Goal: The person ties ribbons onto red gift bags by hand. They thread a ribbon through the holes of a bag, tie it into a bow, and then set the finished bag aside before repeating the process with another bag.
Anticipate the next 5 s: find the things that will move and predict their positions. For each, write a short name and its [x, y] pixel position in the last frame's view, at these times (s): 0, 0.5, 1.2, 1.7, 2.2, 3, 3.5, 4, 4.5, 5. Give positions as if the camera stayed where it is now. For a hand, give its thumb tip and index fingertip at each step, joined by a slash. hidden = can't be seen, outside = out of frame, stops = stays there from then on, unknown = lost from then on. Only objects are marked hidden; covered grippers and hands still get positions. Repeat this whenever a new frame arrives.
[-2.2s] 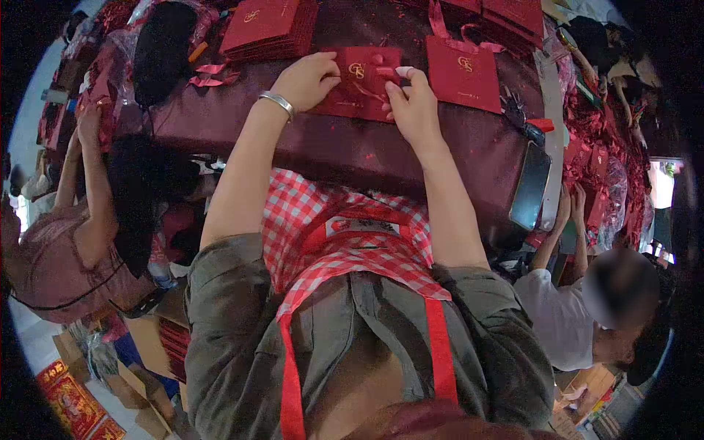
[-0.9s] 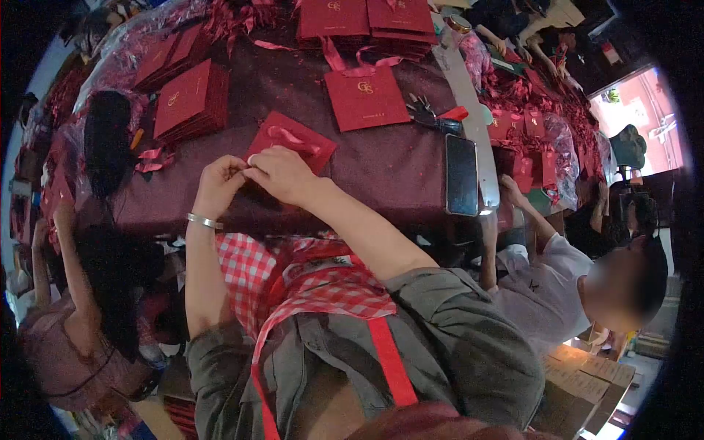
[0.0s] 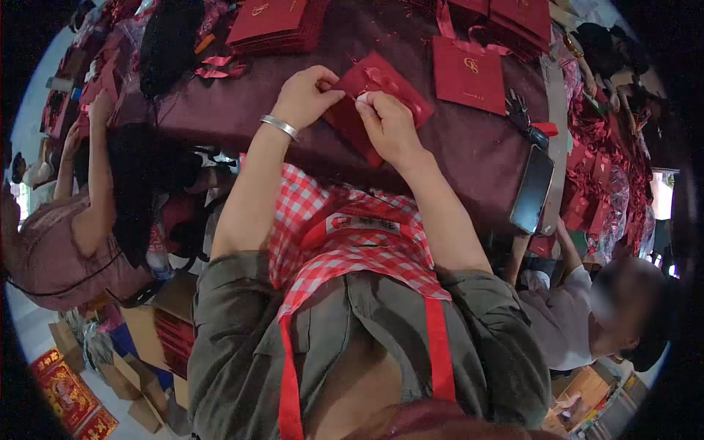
red satin ribbon: [396, 92] [379, 84] [388, 90] [392, 94] [398, 95] [392, 86] [367, 84] [364, 83] [384, 91] [378, 103]
left hand: [340, 96]/[332, 81] [338, 118]/[332, 112] [331, 124]/[335, 115] [334, 124]/[337, 115] [340, 127]/[336, 122] [339, 123]/[334, 111] [331, 122]/[336, 109] [332, 124]/[331, 116] [323, 124]/[323, 116] [294, 119]/[293, 115]
right hand: [360, 104]/[363, 103] [367, 100]/[366, 96] [362, 105]/[364, 100] [356, 124]/[360, 120] [349, 121]/[359, 120] [351, 116]/[359, 116] [369, 114]/[368, 99] [366, 118]/[365, 100] [386, 116]/[414, 73] [385, 127]/[408, 78]

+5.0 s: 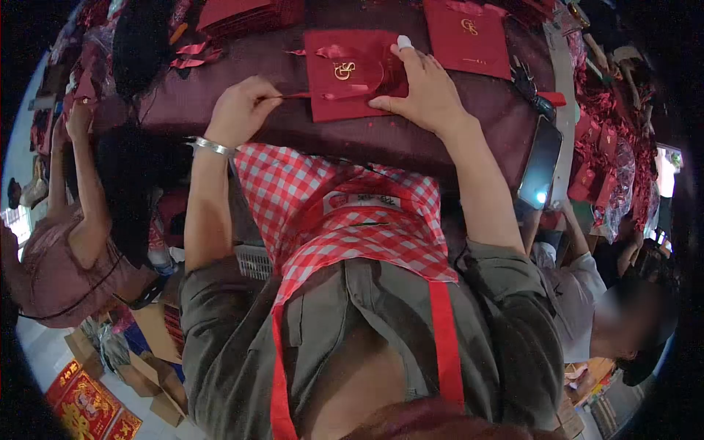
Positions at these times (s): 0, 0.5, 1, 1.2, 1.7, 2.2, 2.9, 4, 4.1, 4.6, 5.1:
red gift bag with gold logo: [355, 75] [358, 72] [359, 72] [359, 70] [359, 71] [357, 73] [353, 77] [356, 89] [355, 92] [377, 99] [363, 75]
red satin ribbon: [368, 75] [355, 77] [355, 77] [353, 76] [347, 71] [334, 70] [325, 78] [300, 92] [299, 95] [281, 91] [280, 60]
left hand: [277, 100]/[275, 96] [281, 59]/[281, 44] [274, 62]/[273, 47] [291, 58]/[290, 51] [280, 72]/[280, 62] [289, 91]/[292, 72] [279, 94]/[276, 90] [250, 102]/[247, 96] [250, 102]/[249, 97] [242, 111]/[248, 108] [213, 58]/[205, 57]
right hand: [378, 100]/[399, 45] [379, 101]/[399, 46] [377, 102]/[399, 46] [383, 99]/[400, 47] [380, 99]/[399, 45] [344, 71]/[359, 43] [342, 75]/[347, 48] [348, 150]/[342, 98] [350, 148]/[344, 101] [398, 78]/[414, 34] [356, 115]/[359, 90]

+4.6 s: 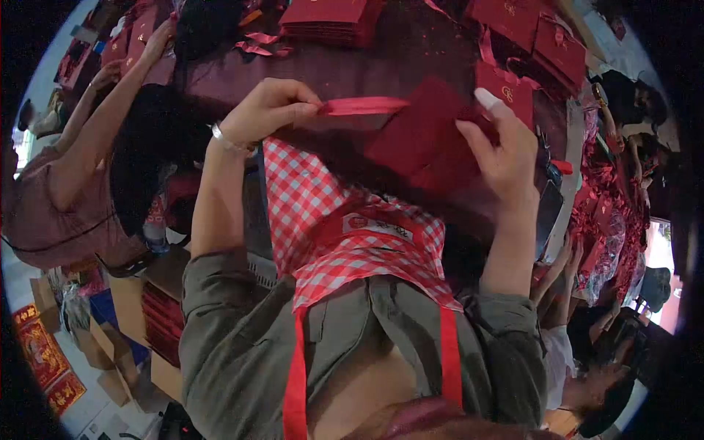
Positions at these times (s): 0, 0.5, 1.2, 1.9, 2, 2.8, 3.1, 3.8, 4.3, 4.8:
red gift bag with gold logo: [431, 137] [418, 114] [437, 125] [437, 125] [432, 121] [417, 119] [419, 116] [416, 120] stops
red satin ribbon: [361, 106] [365, 79] stops
red satin ribbon: hidden [264, 44] [464, 122] [451, 157] [431, 163] [421, 167] [420, 175] [421, 175] [420, 172] [423, 167]
left hand: [313, 111]/[318, 110] [283, 53]/[275, 49] [415, 161]/[418, 152] [423, 149]/[425, 133] [396, 108]/[394, 94] [394, 88]/[387, 76] [405, 95]/[408, 83] [403, 95]/[408, 83] [405, 97]/[412, 83] [405, 98]/[406, 81]
right hand: [459, 126]/[479, 95] [406, 147]/[415, 126] [466, 123]/[464, 114] [471, 109]/[471, 104] [455, 107]/[457, 104] [430, 107]/[428, 109] [429, 109]/[426, 111] [419, 97]/[423, 105] [415, 91]/[420, 109] [410, 90]/[419, 105]

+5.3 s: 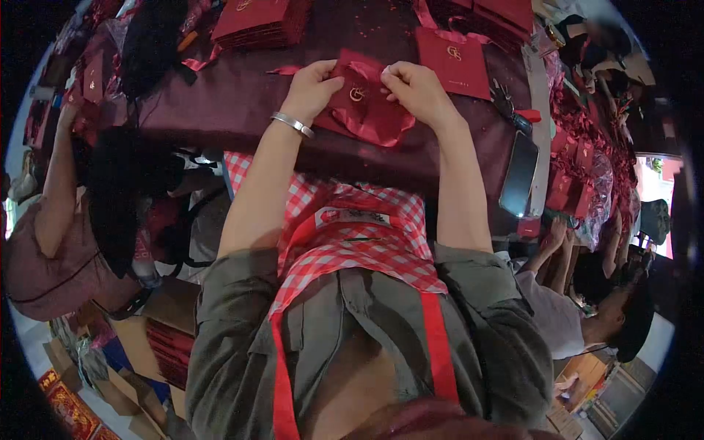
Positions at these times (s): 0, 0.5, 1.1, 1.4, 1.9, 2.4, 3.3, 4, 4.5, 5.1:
red satin ribbon: [383, 139] [383, 136] [412, 136] [390, 113] [383, 100] [359, 110] [386, 93] [389, 84] [383, 81] [383, 84]
left hand: [343, 79]/[346, 64] [329, 70]/[340, 64] [330, 78]/[332, 70] [285, 68]/[284, 62] [404, 170]/[400, 142] [332, 170]/[334, 146] [335, 138]/[336, 112] [321, 103]/[323, 93] [330, 123]/[329, 118] [329, 135]/[327, 128]
right hand: [383, 77]/[383, 79] [358, 54]/[365, 59] [358, 80]/[352, 64] [359, 76]/[352, 65] [359, 76]/[354, 65] [359, 77]/[353, 66] [353, 140]/[350, 123] [360, 116]/[363, 109] [367, 110]/[371, 102] [362, 109]/[367, 102]

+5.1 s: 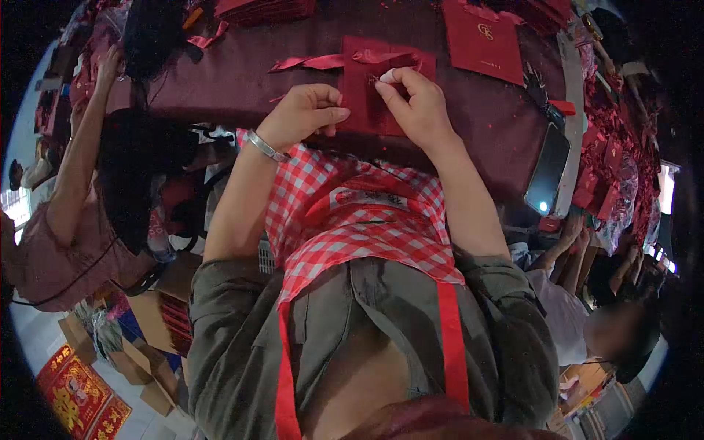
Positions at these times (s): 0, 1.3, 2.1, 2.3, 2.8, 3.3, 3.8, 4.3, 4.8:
red gift bag with gold logo: [388, 86] [387, 87] [385, 89] [383, 90] [383, 92] [378, 75] stops
red satin ribbon: [405, 59] [402, 65] [364, 49] [365, 47] [384, 65] [385, 52] [378, 52] stops
right hand: [381, 86]/[388, 79] [370, 111]/[377, 107] [350, 122]/[350, 110] [350, 118]/[348, 107] [358, 106]/[359, 102] [356, 97]/[361, 97] [366, 90]/[372, 88] [359, 95]/[366, 92] [351, 103]/[355, 95]

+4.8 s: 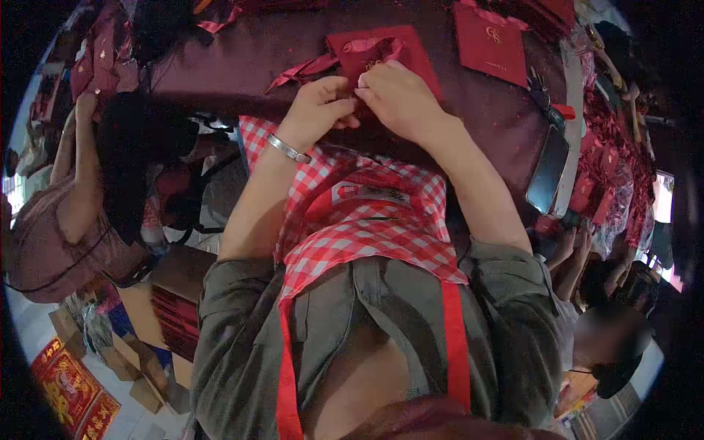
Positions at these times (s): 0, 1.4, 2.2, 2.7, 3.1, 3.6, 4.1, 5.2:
red gift bag with gold logo: [386, 70] [379, 69] [378, 68] [378, 68] [374, 68] [376, 71] [362, 74] [490, 41]
red satin ribbon: [292, 73] [292, 73] [292, 73] [292, 73] [292, 73] [292, 73] [274, 61] outside
red satin ribbon: [393, 47] [363, 74] [359, 72] [359, 73] [366, 73] [345, 79] [316, 83] [490, 10]
left hand: [353, 101]/[356, 89] [302, 89]/[300, 86] [282, 71]/[283, 57] [291, 81]/[295, 67] [303, 82]/[298, 77] [282, 78]/[283, 70] [260, 89]/[259, 77] [230, 50]/[224, 40]
right hand: [363, 94]/[367, 86] [384, 93]/[378, 54] [381, 94]/[376, 63] [383, 93]/[378, 59] [380, 91]/[395, 38] [378, 92]/[386, 47] [373, 127]/[375, 61] [515, 45]/[529, 45]

